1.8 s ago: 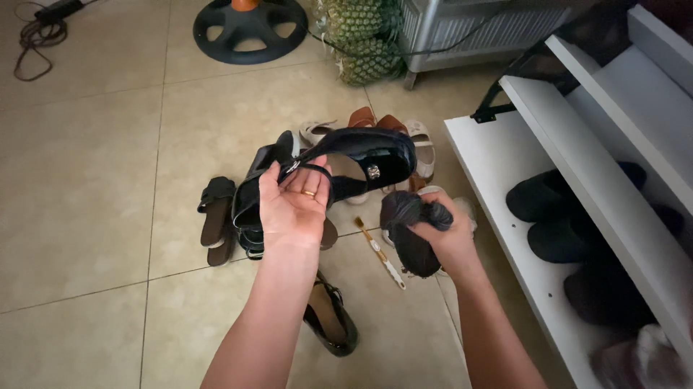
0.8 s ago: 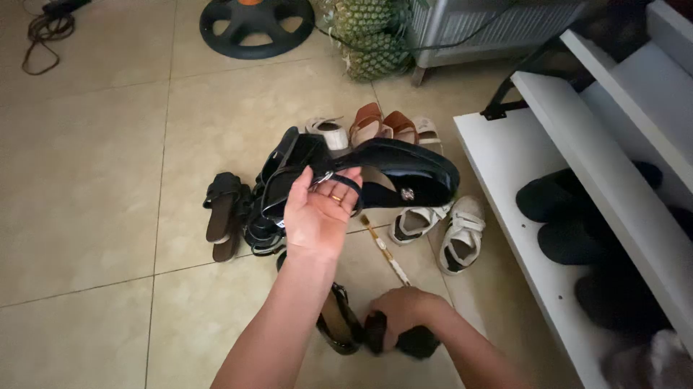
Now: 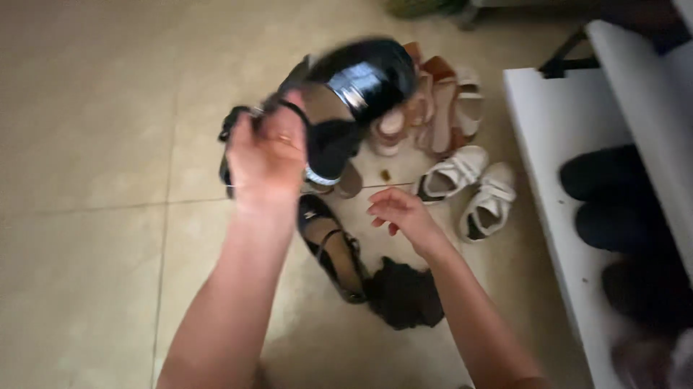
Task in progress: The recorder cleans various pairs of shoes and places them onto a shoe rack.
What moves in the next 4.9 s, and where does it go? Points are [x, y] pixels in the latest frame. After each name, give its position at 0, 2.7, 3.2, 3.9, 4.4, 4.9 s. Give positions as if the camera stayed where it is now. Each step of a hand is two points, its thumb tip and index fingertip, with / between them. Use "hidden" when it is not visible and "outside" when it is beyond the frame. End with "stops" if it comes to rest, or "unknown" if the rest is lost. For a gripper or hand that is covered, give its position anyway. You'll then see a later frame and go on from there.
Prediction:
black patent Mary Jane heel: [323, 108] hidden hidden hidden outside outside
left hand: [242, 115]/[270, 101] outside outside outside [532, 138]/[514, 91] [393, 154]/[382, 133]
right hand: [378, 208]/[374, 202] [407, 197]/[404, 186] unknown

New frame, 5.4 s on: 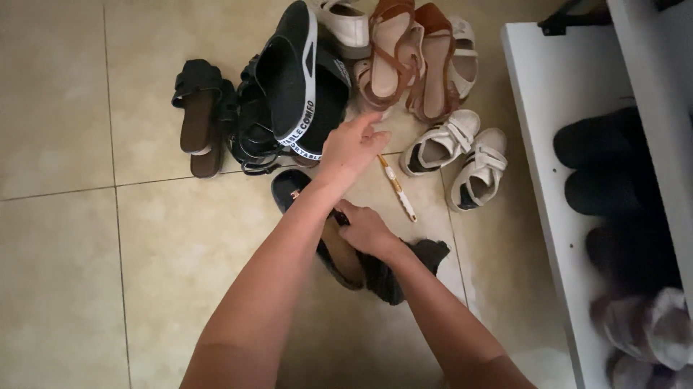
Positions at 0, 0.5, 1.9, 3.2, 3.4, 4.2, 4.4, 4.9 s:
black patent Mary Jane heel: [327, 234] [425, 196] [423, 57] [494, 79] [526, 86] [535, 137] [564, 179] [560, 231]
dark gray cleaning cloth: [406, 270] [406, 270] [406, 270] [454, 203] [473, 184] [552, 129] [556, 137] [551, 98]
left hand: [387, 136]/[377, 115] [374, 63]/[378, 43] [372, 89]/[384, 75] [403, 103]/[411, 80] [412, 110]/[415, 88] [429, 157]/[427, 135] [440, 184]/[445, 156] [450, 205]/[456, 183]
right hand: [345, 230]/[333, 201] [427, 192]/[419, 143] [388, 315]/[377, 266] [443, 218]/[460, 192] [458, 206]/[488, 173] [507, 167]/[540, 135] [513, 158]/[548, 132] [524, 125]/[537, 98]

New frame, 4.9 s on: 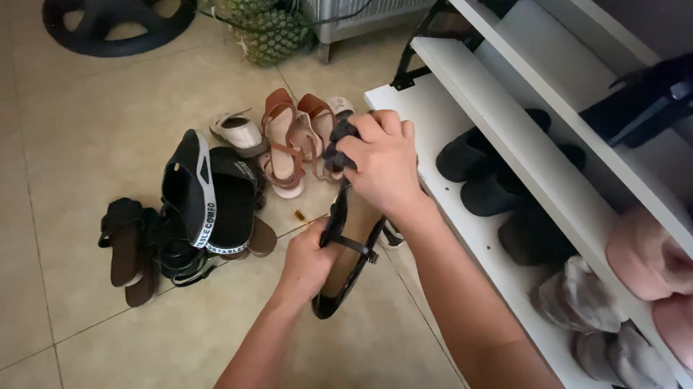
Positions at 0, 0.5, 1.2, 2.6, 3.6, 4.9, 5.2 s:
black patent Mary Jane heel: [349, 232] [321, 203] [346, 220] [312, 179] [309, 219] [285, 196] [283, 196]
dark gray cleaning cloth: [343, 146] [354, 186] [379, 149] [345, 220] [359, 233] [354, 196] [298, 215]
left hand: [340, 241]/[340, 222] [321, 225]/[319, 214] [323, 234]/[328, 207] [287, 226]/[286, 189] [306, 213]/[291, 163] [227, 178]/[209, 177] [232, 185]/[224, 183]
right hand: [349, 165]/[342, 147] [351, 215]/[359, 194] [374, 160]/[385, 136] [359, 187]/[340, 181] [346, 196]/[335, 197] [356, 208]/[355, 184] [299, 224]/[302, 201]

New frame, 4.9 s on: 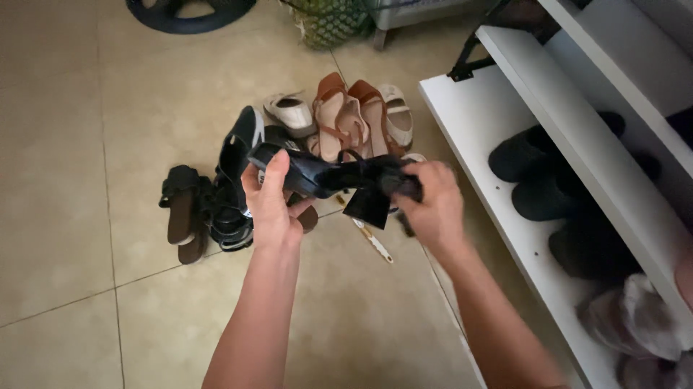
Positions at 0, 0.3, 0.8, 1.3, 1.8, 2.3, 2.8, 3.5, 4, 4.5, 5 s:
black patent Mary Jane heel: [334, 178] [331, 179] [340, 178] [338, 176] [328, 169] [307, 160] [336, 172] [337, 189] [347, 188] [357, 211] [318, 260]
dark gray cleaning cloth: [403, 186] [343, 199] [390, 177] [401, 172] [375, 190] [387, 198] [419, 193] [417, 236] [437, 166] [387, 179] [389, 239]
left hand: [281, 155]/[262, 152] [285, 162]/[276, 160] [287, 168]/[271, 160] [290, 172]/[281, 160] [258, 170]/[257, 167] [216, 169]/[241, 154] [238, 179]/[272, 161] [241, 186]/[279, 172] [261, 193]/[284, 172] [266, 195]/[299, 180] [264, 195]/[312, 179]
right hand: [402, 198]/[406, 174] [344, 208]/[350, 185] [383, 184]/[404, 163] [399, 169]/[417, 156] [375, 196]/[388, 177] [387, 198]/[407, 176] [432, 168]/[433, 155] [417, 203]/[415, 186] [445, 148]/[458, 144] [403, 184]/[397, 189] [385, 224]/[385, 207]

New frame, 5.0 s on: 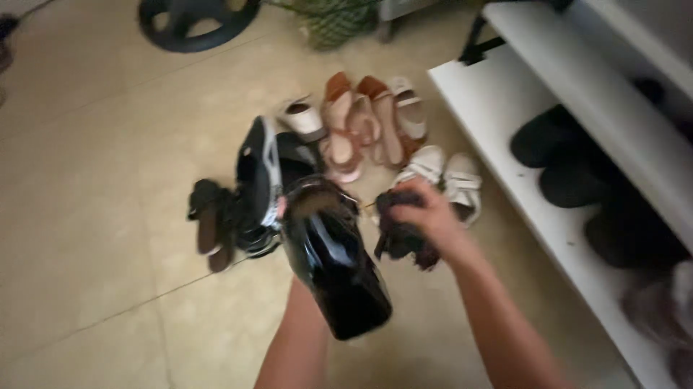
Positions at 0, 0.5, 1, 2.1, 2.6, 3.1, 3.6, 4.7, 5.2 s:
black patent Mary Jane heel: [330, 254] [305, 254] [314, 227] [308, 216] [369, 202] outside outside outside outside
dark gray cleaning cloth: [403, 227] [393, 238] [362, 253] [373, 300] [373, 300] hidden hidden hidden hidden
left hand: [271, 195]/[317, 173] [285, 192]/[337, 176] [285, 200]/[316, 178] [220, 180]/[265, 160] [281, 158]/[321, 144] [452, 143]/[480, 139] outside outside outside
right hand: [394, 213]/[393, 196] [388, 225]/[388, 203] [350, 249]/[356, 223] [379, 275]/[377, 185] [449, 284]/[461, 201] outside outside outside outside

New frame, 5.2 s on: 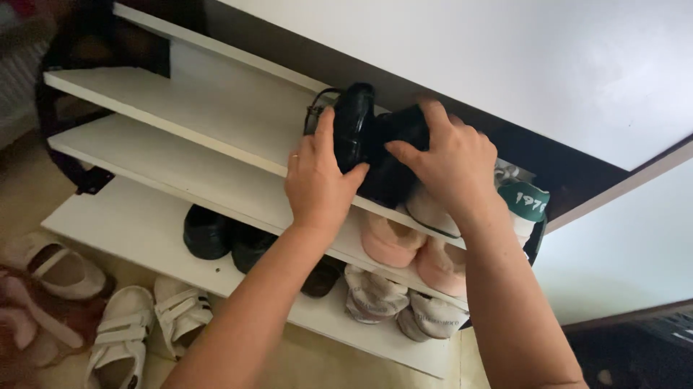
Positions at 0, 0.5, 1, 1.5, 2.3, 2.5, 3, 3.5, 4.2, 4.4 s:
black patent Mary Jane heel: [349, 128] [358, 126] [357, 122] [353, 122] [353, 119] [351, 126] [351, 126] [370, 113] stops
black patent Mary Jane heel: [395, 149] [405, 150] [400, 142] [411, 145] stops
left hand: [363, 171]/[326, 107] [365, 176]/[319, 108] [358, 168]/[328, 95] [361, 151]/[341, 108] [364, 161]/[311, 90] [321, 190]/[267, 128] unknown
right hand: [388, 148]/[423, 102] [400, 158]/[429, 109] [415, 168]/[441, 117] [415, 168]/[441, 130] [402, 178]/[431, 133] [357, 224]/[372, 172] [263, 323]/[263, 277] [299, 116]/[298, 109] [313, 143]/[316, 122] [311, 141]/[316, 123]

